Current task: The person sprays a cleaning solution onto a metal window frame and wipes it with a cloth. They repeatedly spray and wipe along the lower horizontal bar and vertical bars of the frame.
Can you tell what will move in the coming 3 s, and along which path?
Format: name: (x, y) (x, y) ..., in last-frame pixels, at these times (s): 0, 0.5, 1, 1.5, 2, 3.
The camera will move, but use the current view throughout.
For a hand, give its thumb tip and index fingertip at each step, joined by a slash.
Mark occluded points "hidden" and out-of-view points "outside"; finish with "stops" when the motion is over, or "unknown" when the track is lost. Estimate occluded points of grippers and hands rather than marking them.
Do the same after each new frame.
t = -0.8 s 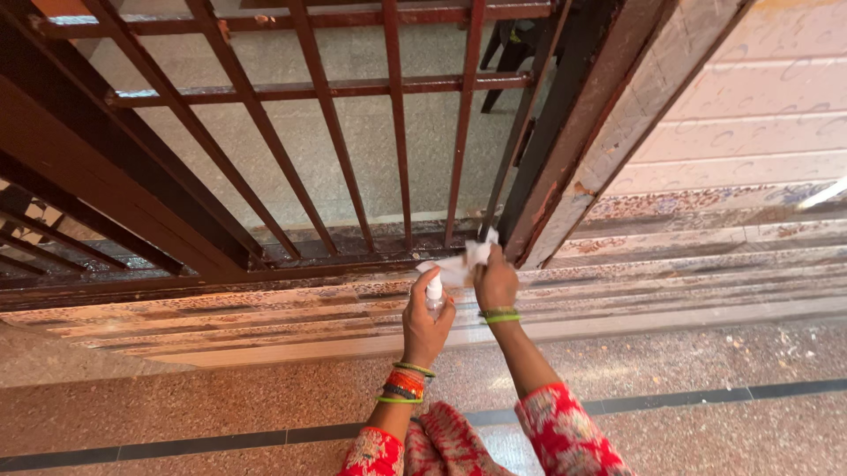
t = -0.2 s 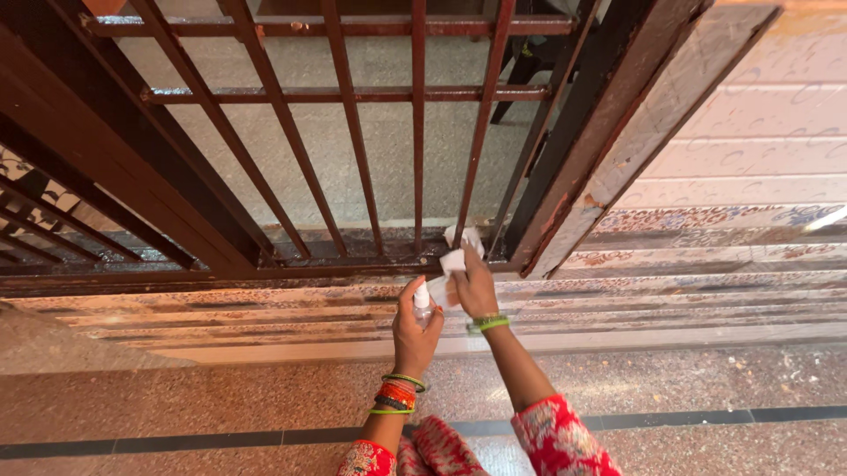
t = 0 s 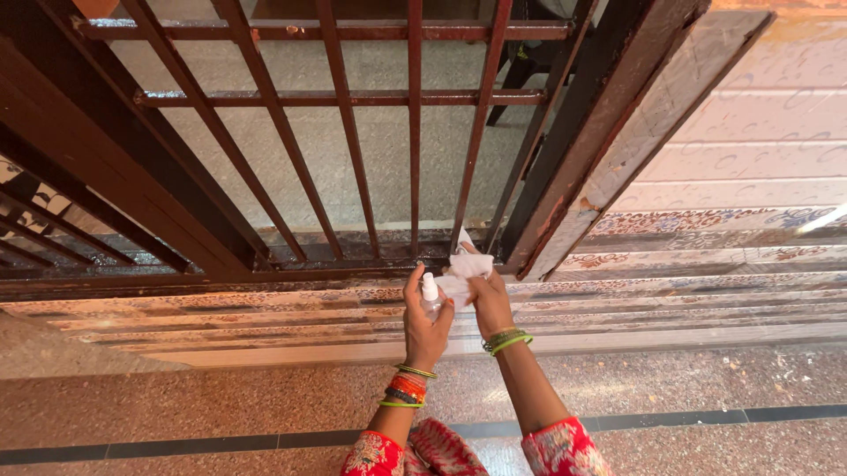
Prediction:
small clear spray bottle with white nozzle: (430, 299) (469, 272) (476, 297) (495, 324) (499, 297) (519, 290)
white cleaning cloth: (464, 267) (465, 266) (457, 270) (444, 230) (470, 214) (475, 220)
left hand: (448, 299)/(425, 268) (451, 282)/(460, 255) (451, 275)/(449, 267) (430, 245)/(422, 237) (469, 231)/(455, 196) (464, 228)/(457, 191)
right hand: (469, 279)/(464, 248) (466, 284)/(478, 241) (488, 282)/(473, 235) (483, 301)/(472, 267) (479, 295)/(499, 244) (503, 286)/(536, 236)

